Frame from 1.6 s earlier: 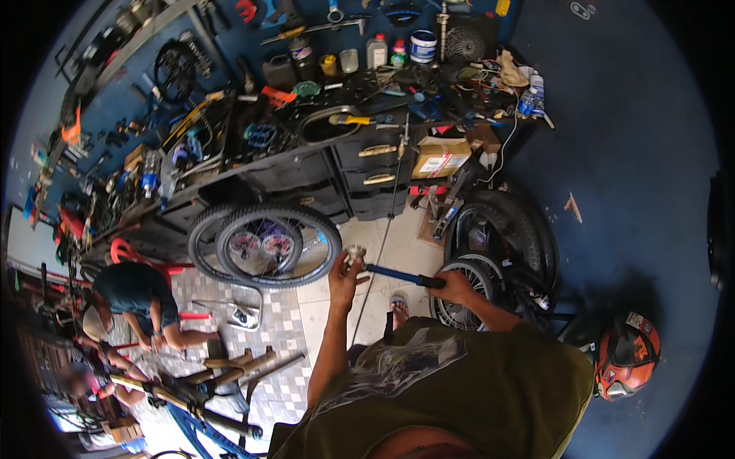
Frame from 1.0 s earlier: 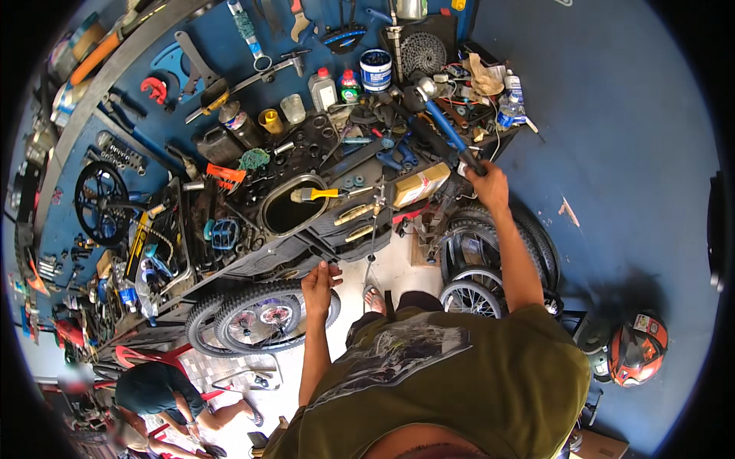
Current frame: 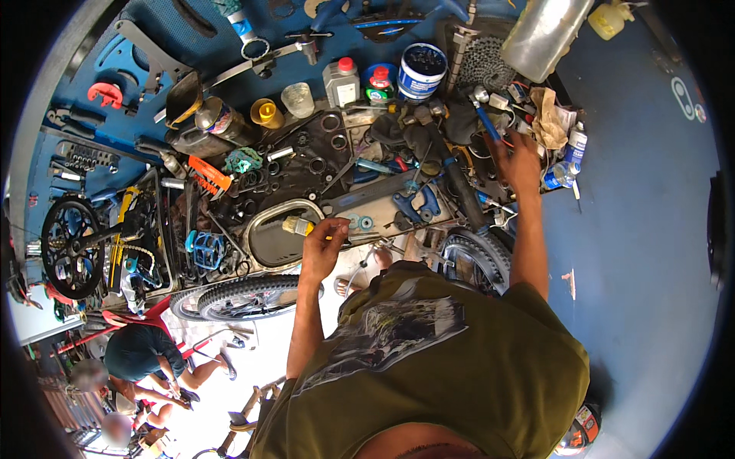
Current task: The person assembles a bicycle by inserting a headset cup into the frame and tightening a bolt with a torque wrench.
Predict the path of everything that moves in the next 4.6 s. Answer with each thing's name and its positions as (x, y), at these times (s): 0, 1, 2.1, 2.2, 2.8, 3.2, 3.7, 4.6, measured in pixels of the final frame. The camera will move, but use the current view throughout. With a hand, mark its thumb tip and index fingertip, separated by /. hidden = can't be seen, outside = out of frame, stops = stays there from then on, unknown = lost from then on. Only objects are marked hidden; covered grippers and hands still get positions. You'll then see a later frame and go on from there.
blue-handled ratchet torque wrench: (488, 124) hidden (493, 108) stops
black bearing cup: hidden hidden hidden hidden (314, 142) (276, 180) (242, 228) (250, 254)
black cylindrical sleeve: hidden hidden hidden hidden (344, 128) (323, 151) (261, 213) (343, 140)
left hand: (345, 227)/(346, 223) (291, 250)/(294, 245) (301, 255)/(288, 239) (309, 240)/(298, 223) (331, 172)/(332, 149) (267, 193)/(264, 169) (243, 244)/(230, 211) (247, 269)/(234, 245)
right hand: (497, 143)/(505, 128) (473, 109)/(475, 95) (359, 115)/(349, 104) (361, 115)/(349, 104) (356, 134)/(350, 117) (337, 159)/(328, 129) (286, 223)/(267, 192) (334, 145)/(337, 124)

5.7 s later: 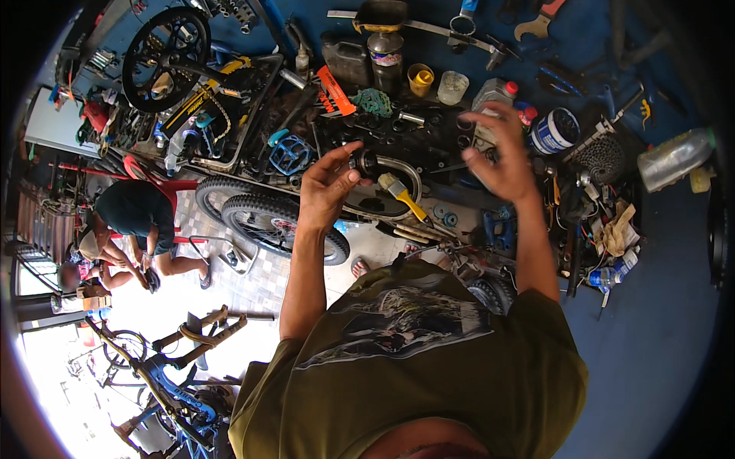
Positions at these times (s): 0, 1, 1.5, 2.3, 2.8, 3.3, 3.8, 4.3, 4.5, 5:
black bearing cup: (363, 163) (352, 161) (357, 160) (371, 154) (375, 143) (365, 164) (360, 175) (360, 172) (358, 173) (363, 176)
left hand: (357, 173)/(356, 147) (353, 182)/(345, 140) (355, 177)/(348, 141) (357, 138)/(376, 141) (370, 148)/(373, 126) (352, 168)/(357, 151) (345, 182)/(349, 162) (357, 182)/(354, 156) (355, 184)/(351, 157) (362, 189)/(356, 159)
right hand: (470, 155)/(468, 119) (395, 205)/(368, 168) (436, 177)/(377, 156) (411, 170)/(380, 158) (407, 195)/(385, 149) (424, 182)/(416, 159) (411, 165)/(413, 144) (393, 187)/(386, 157) (391, 190)/(383, 160) (393, 195)/(389, 165)

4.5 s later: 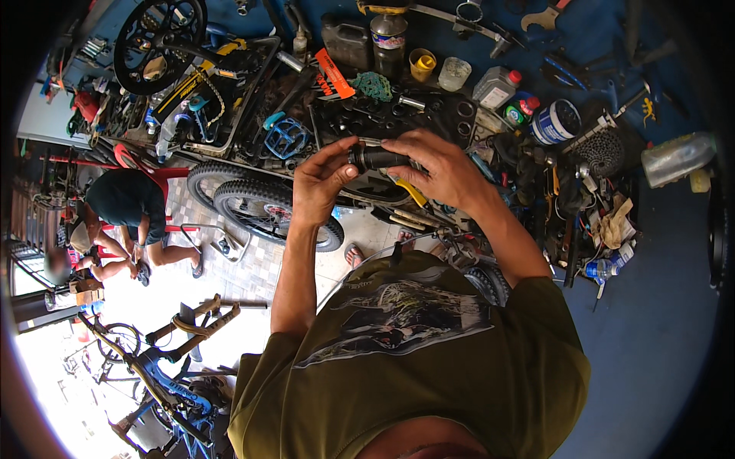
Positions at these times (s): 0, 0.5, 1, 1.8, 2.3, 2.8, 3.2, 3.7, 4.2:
black bearing cup: (358, 157) (364, 161) (378, 211) (374, 209) (365, 208) (356, 209) (359, 211) (349, 218) (350, 216)
black cylindrical sleeve: (387, 157) (390, 162) (393, 193) (358, 195) (346, 195) (338, 197) (341, 200) (329, 209) (329, 206)
left hand: (356, 169)/(351, 141) (362, 175)/(356, 143) (373, 219)/(371, 191) (365, 216)/(372, 206) (357, 214)/(363, 202) (350, 216)/(355, 203) (353, 219)/(357, 206) (343, 227)/(346, 211) (344, 225)/(346, 209)
right hand: (393, 175)/(385, 144) (395, 181)/(391, 150) (390, 205)/(395, 167) (375, 231)/(373, 196) (428, 133)/(425, 123) (440, 121)/(443, 116) (423, 134)/(426, 131) (377, 128)/(379, 124) (389, 113)/(390, 110)

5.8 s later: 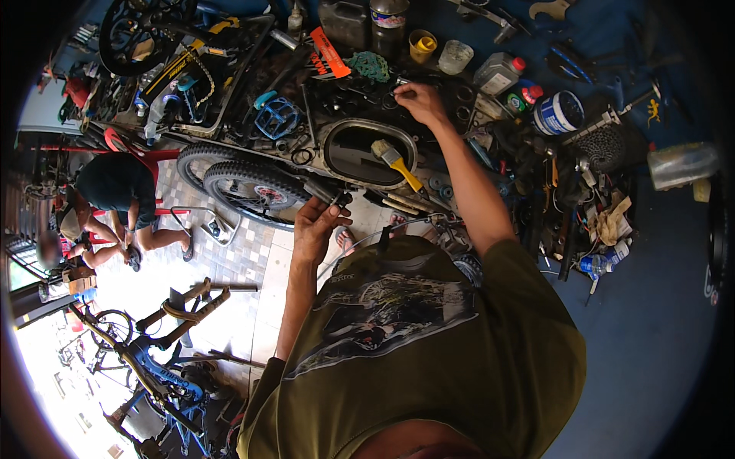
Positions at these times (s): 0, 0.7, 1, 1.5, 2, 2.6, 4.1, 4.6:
black bearing cup: (341, 200) (350, 194) (371, 188) (367, 188) stops
black cylindrical sleeve: (320, 189) (330, 183) (355, 170) (350, 172) (349, 170) stops
left hand: (334, 210)/(338, 194) (343, 201)/(346, 191) (364, 194)/(367, 184) (360, 193)/(363, 184) stops
right hand: (394, 99)/(394, 94) (410, 157)/(405, 151) (487, 143)/(482, 129) (513, 128)/(515, 119) (534, 133)/(539, 131) (499, 145)/(510, 130) (486, 139)/(482, 129) (419, 159)/(418, 143)

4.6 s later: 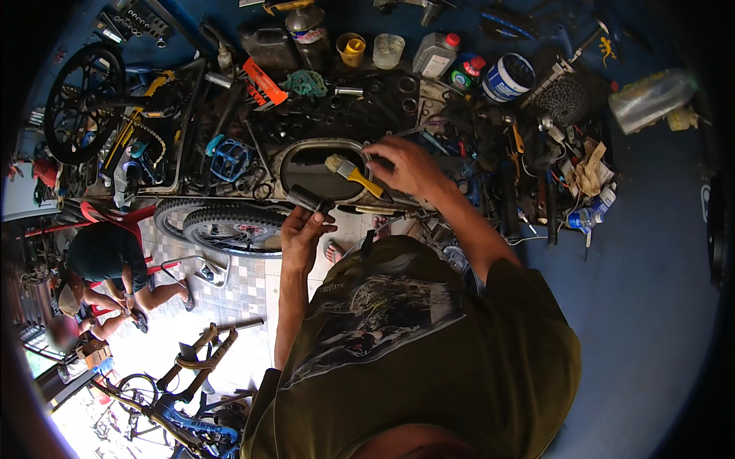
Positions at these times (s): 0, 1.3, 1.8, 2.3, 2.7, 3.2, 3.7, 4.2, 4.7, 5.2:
black bearing cup: (324, 207) (315, 215) (315, 217) (315, 216) (316, 216) (318, 214) (317, 216) (305, 225) (284, 253) (245, 278)
black cylindrical sleeve: (303, 197) (294, 210) (294, 212) (294, 211) (295, 210) (297, 209) (295, 211) (284, 219) (265, 250) (228, 276)
left hand: (318, 215)/(321, 204) (312, 225)/(313, 214) (312, 227)/(311, 214) (312, 227)/(311, 214) (313, 225)/(312, 213) (315, 224)/(314, 210) (312, 224)/(313, 211) (302, 235)/(302, 221) (282, 263)/(283, 248) (234, 293)/(250, 271)
right hand: (373, 165)/(368, 149) (407, 107)/(403, 90) (404, 104)/(399, 90) (404, 107)/(404, 91) (401, 106)/(404, 90) (430, 92)/(404, 81) (420, 104)/(394, 82) (389, 94)/(387, 78) (398, 102)/(407, 84) (305, 195)/(276, 150)

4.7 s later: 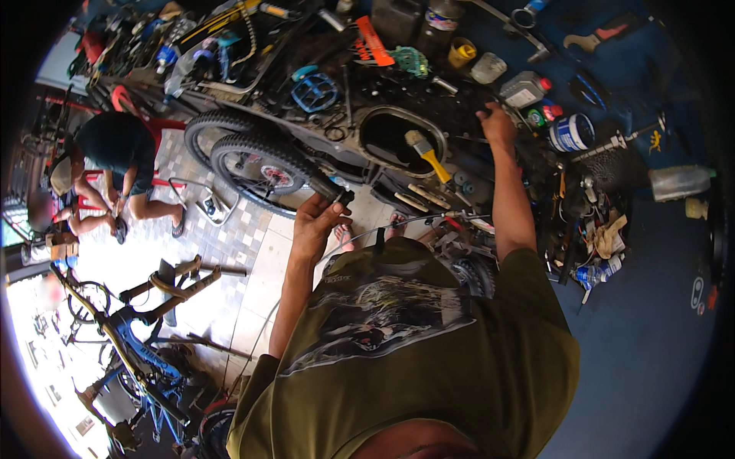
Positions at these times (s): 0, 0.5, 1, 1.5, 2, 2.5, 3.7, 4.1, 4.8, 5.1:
black bearing cup: (342, 196) (297, 203) (304, 236) (268, 302) (241, 387) (234, 416) (320, 230) (335, 226) (319, 257) (269, 327)
black cylindrical sleeve: (324, 186) (278, 193) (274, 247) (260, 315) (239, 397) (233, 423) (310, 209) (334, 203) (320, 235) (264, 311)
left hand: (338, 205)/(340, 191) (279, 213)/(302, 199) (300, 246)/(289, 234) (282, 319)/(259, 314) (246, 401)/(234, 395) (237, 427)/(229, 418) (331, 239)/(307, 224) (344, 234)/(327, 218) (334, 264)/(313, 248) (279, 331)/(262, 321)
right hand: (477, 114)/(489, 102) (398, 147)/(400, 93) (305, 254)/(289, 228) (286, 316)/(254, 293) (256, 392)/(230, 385) (246, 418)/(224, 415) (546, 137)/(566, 128) (560, 138)/(582, 133) (574, 113)/(596, 122) (416, 188)/(414, 125)

